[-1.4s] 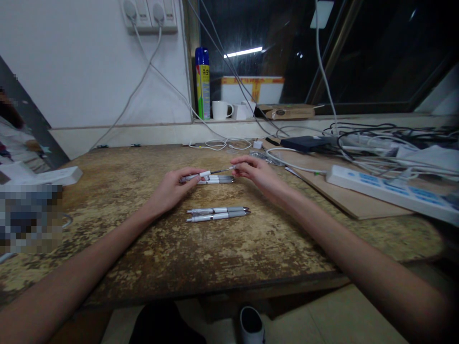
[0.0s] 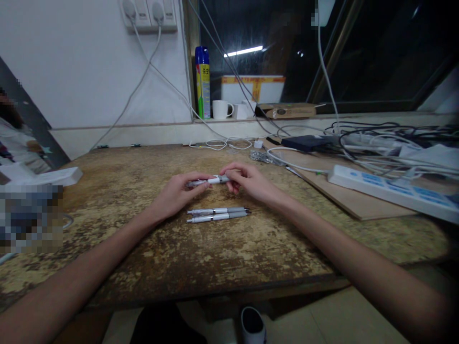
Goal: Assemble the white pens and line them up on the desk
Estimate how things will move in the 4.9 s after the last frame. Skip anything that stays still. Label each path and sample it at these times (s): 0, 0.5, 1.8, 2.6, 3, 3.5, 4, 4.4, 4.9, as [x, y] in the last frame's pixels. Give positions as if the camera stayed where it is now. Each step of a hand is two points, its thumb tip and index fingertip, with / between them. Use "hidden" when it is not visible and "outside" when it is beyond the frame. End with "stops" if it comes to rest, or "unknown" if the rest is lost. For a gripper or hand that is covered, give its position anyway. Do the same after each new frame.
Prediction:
white pen with grey grip: [211, 181] [210, 180] [212, 182] [198, 167] [199, 168] [243, 159] stops
left hand: [211, 185]/[218, 180] [211, 185]/[217, 179] [212, 186]/[216, 182] [201, 167]/[204, 166] [203, 165]/[201, 183] [190, 163]/[200, 170] [193, 166]/[201, 173] stops
right hand: [224, 173]/[219, 177] [223, 177]/[218, 177] [222, 176]/[219, 178] [221, 169]/[216, 169] [198, 150]/[197, 161] [257, 124]/[251, 146] [264, 120]/[258, 148] [261, 122]/[253, 143] [260, 122]/[248, 139]

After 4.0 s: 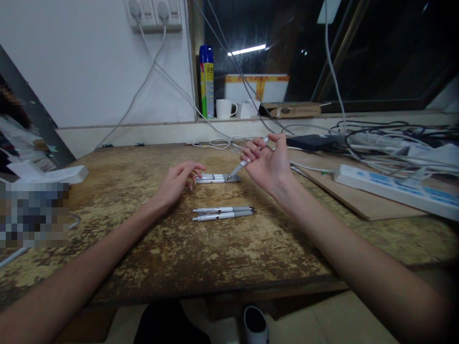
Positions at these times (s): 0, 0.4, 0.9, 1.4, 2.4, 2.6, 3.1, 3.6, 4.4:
white pen with grey grip: [248, 158] [249, 157] [249, 156] [250, 155] [222, 167] [214, 175] [217, 171] [217, 192] [221, 205]
left hand: [199, 164]/[206, 171] [199, 164]/[207, 172] [199, 164]/[207, 172] [200, 165]/[207, 173] [207, 169]/[209, 160] [211, 176]/[212, 173] [204, 168]/[202, 170] [209, 196]/[212, 194] [211, 206]/[217, 207]
right hand: [271, 119]/[264, 147] [268, 120]/[259, 141] [267, 120]/[254, 137] [274, 120]/[261, 138] [217, 166]/[216, 167] [212, 176]/[213, 178] [232, 165]/[237, 178] [228, 195]/[231, 199] [234, 207]/[232, 207]

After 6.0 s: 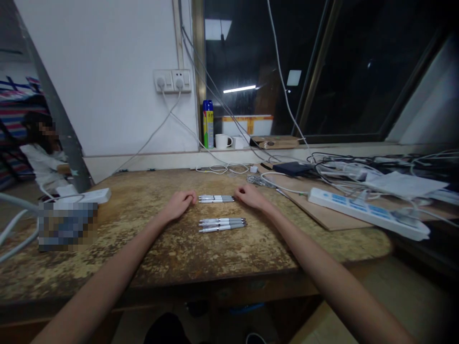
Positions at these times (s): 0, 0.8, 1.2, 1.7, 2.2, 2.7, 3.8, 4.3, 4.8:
white pen with grey grip: [216, 201] [216, 201] [216, 201] [216, 201] [213, 198] [220, 190] [223, 196] [218, 192] [217, 192]
left hand: [191, 199]/[194, 205] [193, 198]/[196, 203] [193, 198]/[197, 201] [196, 201]/[196, 202] [198, 203]/[198, 204] [219, 194]/[219, 196] [227, 197]/[226, 199] [219, 195]/[219, 194] [216, 194]/[218, 195]
right hand: [237, 193]/[239, 200] [233, 191]/[234, 198] [235, 192]/[235, 198] [234, 193]/[234, 198] [227, 203]/[229, 205] [227, 196]/[225, 193] [230, 196]/[233, 199] [227, 193]/[226, 193] [221, 194]/[221, 196]

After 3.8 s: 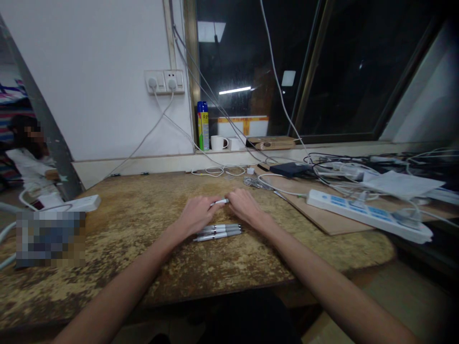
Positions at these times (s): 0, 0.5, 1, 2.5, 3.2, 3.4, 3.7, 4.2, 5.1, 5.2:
white pen with grey grip: [218, 203] [212, 199] [211, 199] [211, 199] [209, 198] [204, 197] [200, 197] [199, 197] [192, 194] [191, 194]
grey pen grip section: hidden hidden hidden hidden [223, 196] [225, 192] [228, 189] [232, 189] hidden hidden
left hand: [223, 203]/[222, 205] [214, 200]/[215, 199] [211, 200]/[214, 201] [213, 200]/[214, 202] [208, 199]/[209, 206] [208, 198]/[214, 197] [206, 196]/[211, 195] [205, 197]/[209, 197] [198, 195]/[202, 191] [197, 195]/[200, 192]
right hand: [227, 201]/[230, 204] [223, 199]/[221, 199] [217, 199]/[216, 201] [216, 200]/[216, 201] [218, 199]/[217, 196] [220, 195]/[218, 193] [225, 192]/[221, 190] [226, 191]/[224, 194] [229, 188]/[228, 193] [229, 188]/[228, 192]

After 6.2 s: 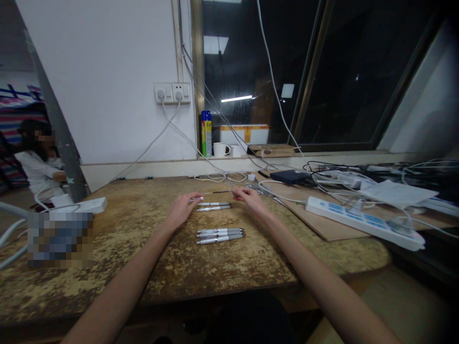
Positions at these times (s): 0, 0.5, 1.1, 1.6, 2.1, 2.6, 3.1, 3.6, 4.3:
left hand: [202, 199]/[205, 198] [201, 201]/[205, 197] [202, 201]/[207, 198] [202, 200]/[208, 197] [204, 199]/[206, 196] [205, 199]/[206, 197] [205, 197]/[206, 196] [205, 197]/[207, 197] [211, 203]/[214, 202]
right hand: [234, 191]/[233, 195] [236, 190]/[234, 195] [235, 189]/[234, 194] [237, 189]/[236, 194] [238, 190]/[237, 195] [237, 191]/[235, 195] [235, 192]/[233, 198] [233, 193]/[232, 198] [227, 199]/[225, 200]

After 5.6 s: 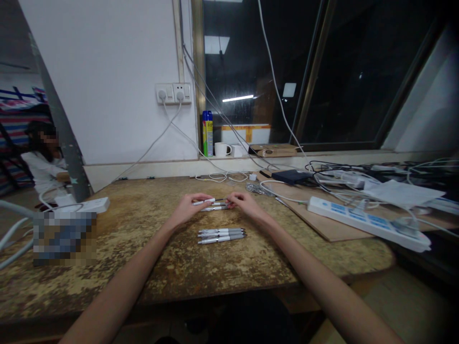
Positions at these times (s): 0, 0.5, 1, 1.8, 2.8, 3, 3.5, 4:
grey pen grip section: hidden [236, 193] [235, 193] [232, 195] [224, 203] stops
right hand: [227, 197]/[226, 204] [235, 196]/[232, 192] [233, 195]/[231, 192] [231, 196]/[229, 194] [224, 200]/[222, 202] stops

